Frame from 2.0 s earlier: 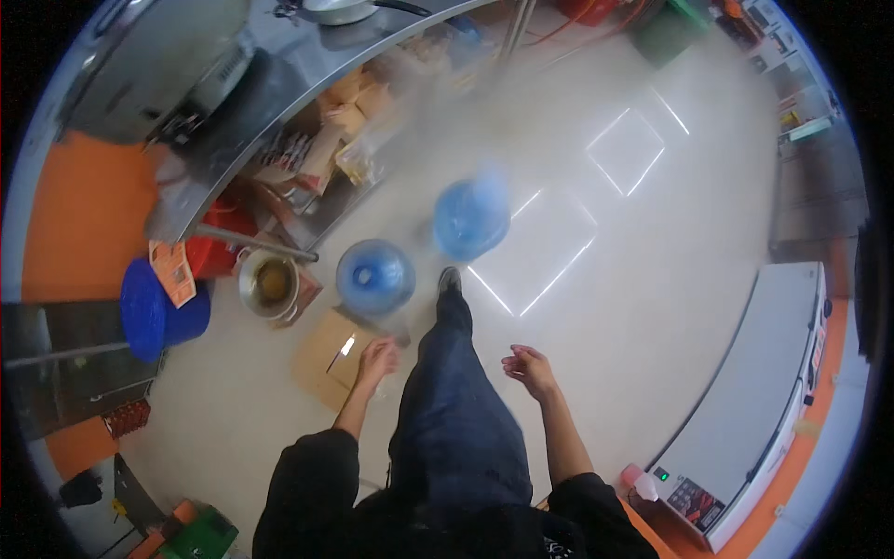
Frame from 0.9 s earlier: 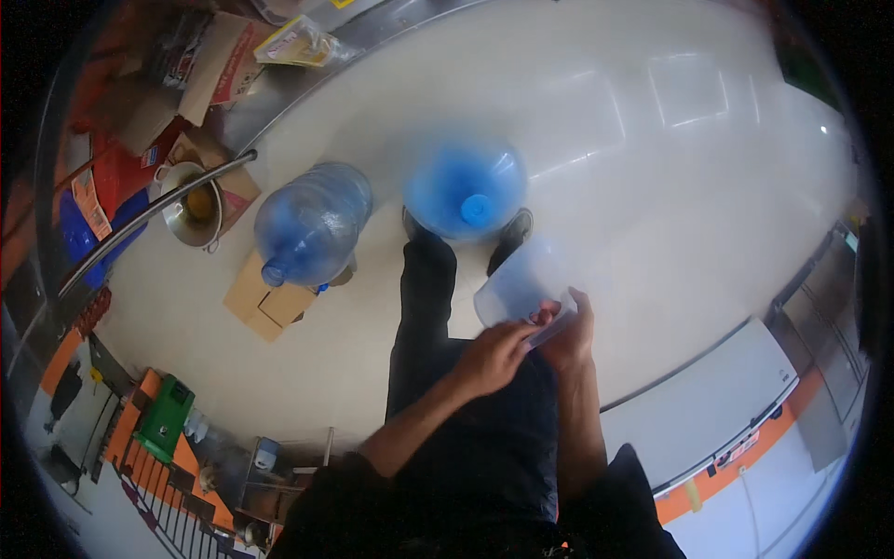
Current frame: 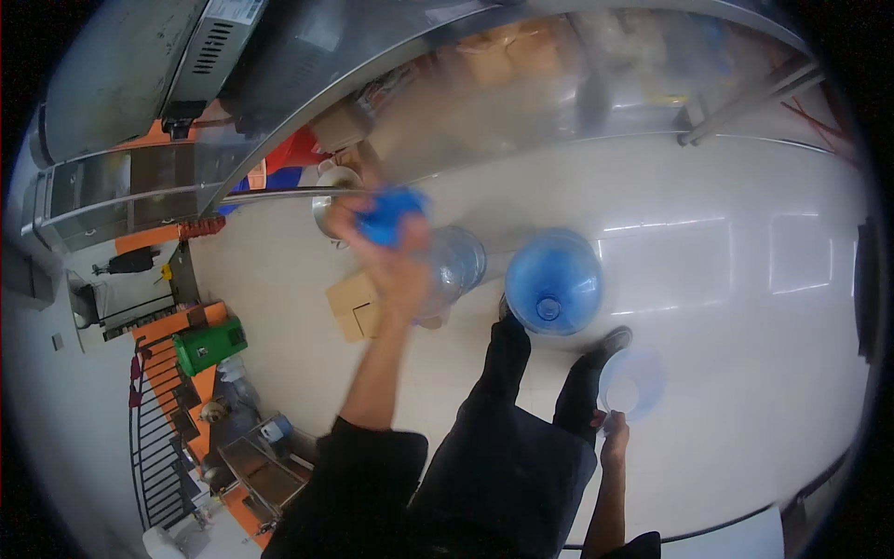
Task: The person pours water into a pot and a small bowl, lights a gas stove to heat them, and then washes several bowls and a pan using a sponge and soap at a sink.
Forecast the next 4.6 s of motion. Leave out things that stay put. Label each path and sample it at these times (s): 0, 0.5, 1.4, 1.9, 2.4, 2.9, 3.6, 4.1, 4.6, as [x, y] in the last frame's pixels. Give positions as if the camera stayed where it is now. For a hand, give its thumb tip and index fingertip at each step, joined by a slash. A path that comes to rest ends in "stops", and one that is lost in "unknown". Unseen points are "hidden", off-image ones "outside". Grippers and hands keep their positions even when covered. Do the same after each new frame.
clear plastic measuring jug: [631, 383] [613, 358] [654, 327] [703, 332] [708, 332] [701, 330] stops
large blue water bottle: [553, 282] [553, 282] [558, 292] [594, 287] [594, 288] [589, 289] [583, 284] stops
blue bottle cap: [390, 215] [324, 54] hidden hidden hidden hidden hidden hidden hidden
left hand: [450, 213]/[397, 196] [350, 64]/[276, 58] [604, 333]/[617, 318] [684, 345]/[691, 327] [688, 345]/[690, 327] [685, 343]/[686, 326] [684, 336]/[684, 318] stops
right hand: [618, 413]/[602, 414] [604, 398]/[586, 400] [639, 353]/[629, 355] [678, 350]/[671, 351] [676, 348]/[670, 347] [668, 348]/[663, 349] stops

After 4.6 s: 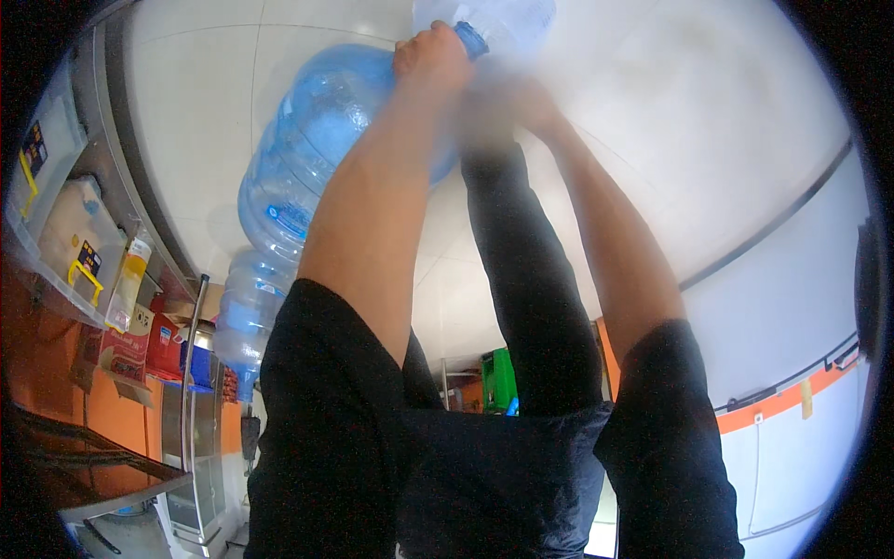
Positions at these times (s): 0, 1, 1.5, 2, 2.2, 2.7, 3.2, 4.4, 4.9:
clear plastic measuring jug: [486, 21] [490, 25] [499, 26] [493, 29] [495, 28] [490, 39] [446, 65] [324, 423] hidden
large blue water bottle: [328, 151] [328, 152] [331, 150] [327, 154] [327, 154] [324, 161] [301, 197] [268, 319] [265, 314]
left hand: [466, 64]/[437, 40] [457, 59]/[434, 40] [466, 61]/[443, 41] [466, 64]/[441, 44] [464, 64]/[439, 45] [456, 73]/[433, 51] [406, 145]/[373, 106] [299, 372]/[268, 367] [224, 544]/[215, 534]
right hand: [493, 87]/[501, 92] [490, 86]/[497, 92] [500, 86]/[501, 90] [506, 81]/[504, 87] [505, 86]/[505, 87] [503, 86]/[499, 92] [481, 130]/[476, 137] [424, 479]/[432, 472] unknown

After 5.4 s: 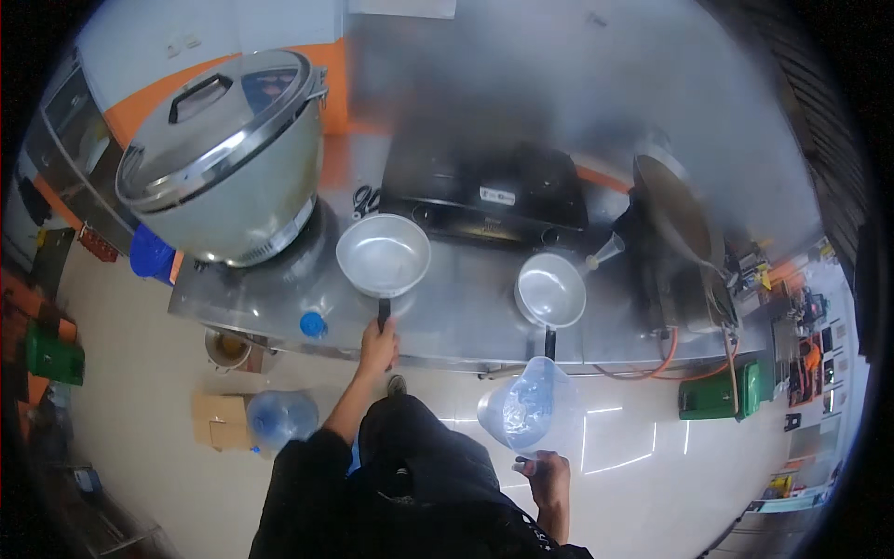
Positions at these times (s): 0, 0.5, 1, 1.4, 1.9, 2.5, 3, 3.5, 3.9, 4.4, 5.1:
clear plastic measuring jug: [531, 407] [521, 302] [525, 277] [521, 276] [517, 269] [523, 248] [512, 163] [492, 129] [499, 132] stops
aluminium saucepan with black handle: [384, 256] [439, 106] [440, 119] stops
black stove knob: [426, 219] [419, 223] [413, 225] [409, 227] [408, 233] hidden hidden hidden hidden hidden hidden
left hand: [394, 316]/[393, 326] [438, 155]/[436, 167] [429, 163]/[433, 174] [430, 221]/[418, 224] [424, 221]/[429, 229] [424, 186]/[430, 206] [432, 170]/[431, 179] [434, 172]/[434, 179] [437, 172]/[435, 175] [436, 170]/[439, 176] [441, 177]/[444, 182]
right hand: [532, 461]/[531, 457] [546, 346]/[530, 354] [539, 324]/[530, 326] [541, 314]/[531, 323] [538, 309]/[529, 316] [545, 289]/[539, 287] [553, 177]/[542, 183] [520, 120]/[518, 131] [518, 107]/[522, 125] [521, 107]/[530, 126] [512, 103]/[530, 120]

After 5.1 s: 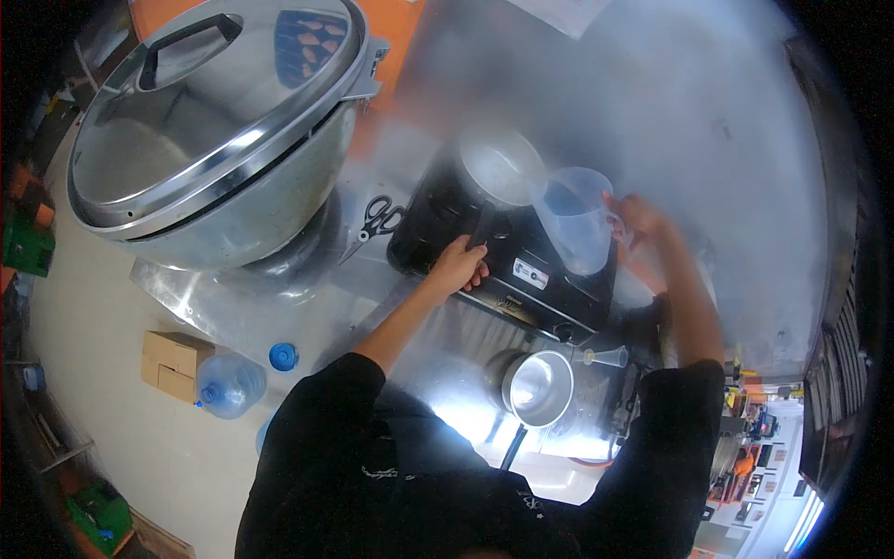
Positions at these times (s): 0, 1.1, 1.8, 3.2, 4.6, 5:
clear plastic measuring jug: [576, 219] [576, 216] [589, 224] [621, 454] [619, 429] [618, 429]
aluminium saucepan with black handle: [538, 389] [538, 389] [538, 389] [613, 281] [613, 243] [613, 243]
left hand: [484, 248]/[483, 251] [478, 252]/[477, 253] [425, 297]/[419, 287] [603, 343]/[601, 341] [581, 298]/[574, 301] [564, 334]/[550, 332]
right hand: [602, 194]/[609, 219] [600, 185]/[610, 214] [633, 234]/[622, 239] [614, 494]/[600, 491] [611, 467]/[602, 468] [611, 468]/[601, 467]

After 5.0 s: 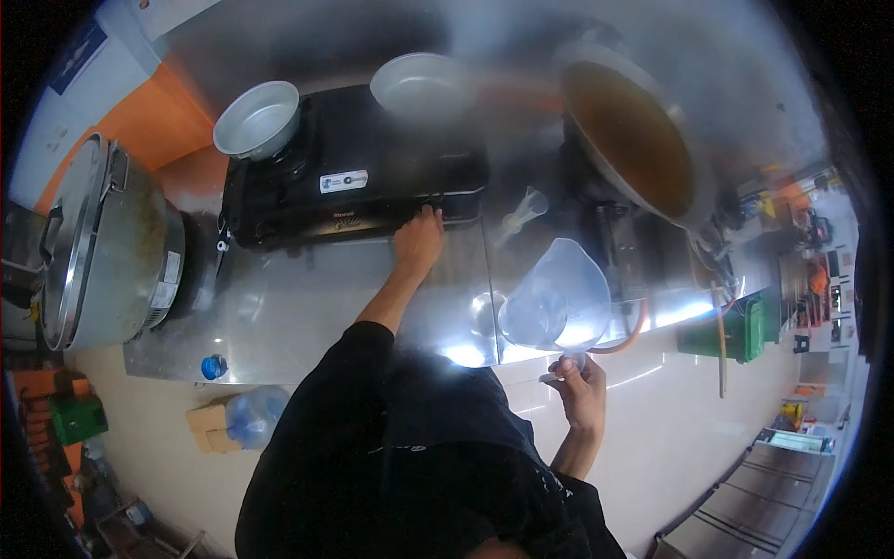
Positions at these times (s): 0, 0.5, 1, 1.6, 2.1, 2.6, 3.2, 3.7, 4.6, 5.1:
clear plastic measuring jug: [559, 298] [556, 296] [482, 196] [480, 105] stops
left hand: [439, 215]/[427, 221] [427, 211]/[444, 227] [441, 174]/[451, 177] [447, 182]/[454, 185] [447, 183]/[454, 182] [445, 184]/[452, 179] [444, 187]/[450, 186] [447, 189]/[452, 194] [445, 192]/[448, 200] [444, 193]/[449, 201]
right hand: [568, 360]/[561, 362] [562, 355]/[561, 356] [588, 241]/[585, 240] [532, 84]/[540, 89] [508, 75]/[528, 81] [502, 72]/[526, 78] [500, 74]/[524, 78] [498, 75]/[523, 78] [493, 76]/[515, 77] [491, 76]/[515, 77]

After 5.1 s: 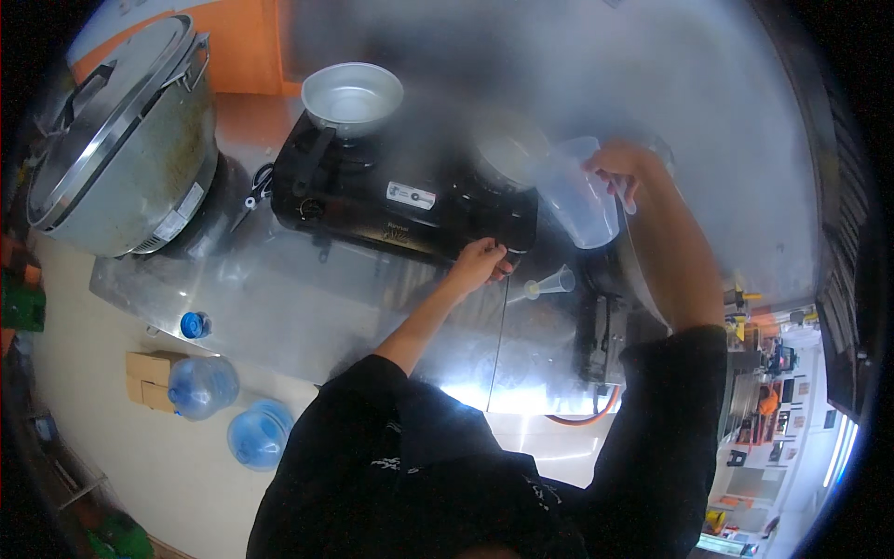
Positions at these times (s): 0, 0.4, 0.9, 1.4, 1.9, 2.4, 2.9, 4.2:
clear plastic measuring jug: [578, 191] [586, 191] [684, 295] [589, 389] [538, 374] [487, 398] [487, 398] hidden
blue bottle cap: [194, 326] [194, 326] [194, 326] [194, 326] [194, 326] [194, 326] hidden [253, 457]
left hand: [504, 247]/[503, 255] [501, 247]/[500, 253] [482, 257]/[479, 256] [370, 399]/[354, 416] [334, 414]/[326, 434] [310, 446]/[307, 447] [340, 514]/[336, 513] outside
right hand: [589, 169]/[602, 176] [612, 183]/[617, 194] [679, 330]/[674, 327] [556, 443]/[558, 439] [530, 425]/[532, 420] [517, 450]/[520, 445] [256, 382]/[246, 354] [246, 444]/[247, 435]

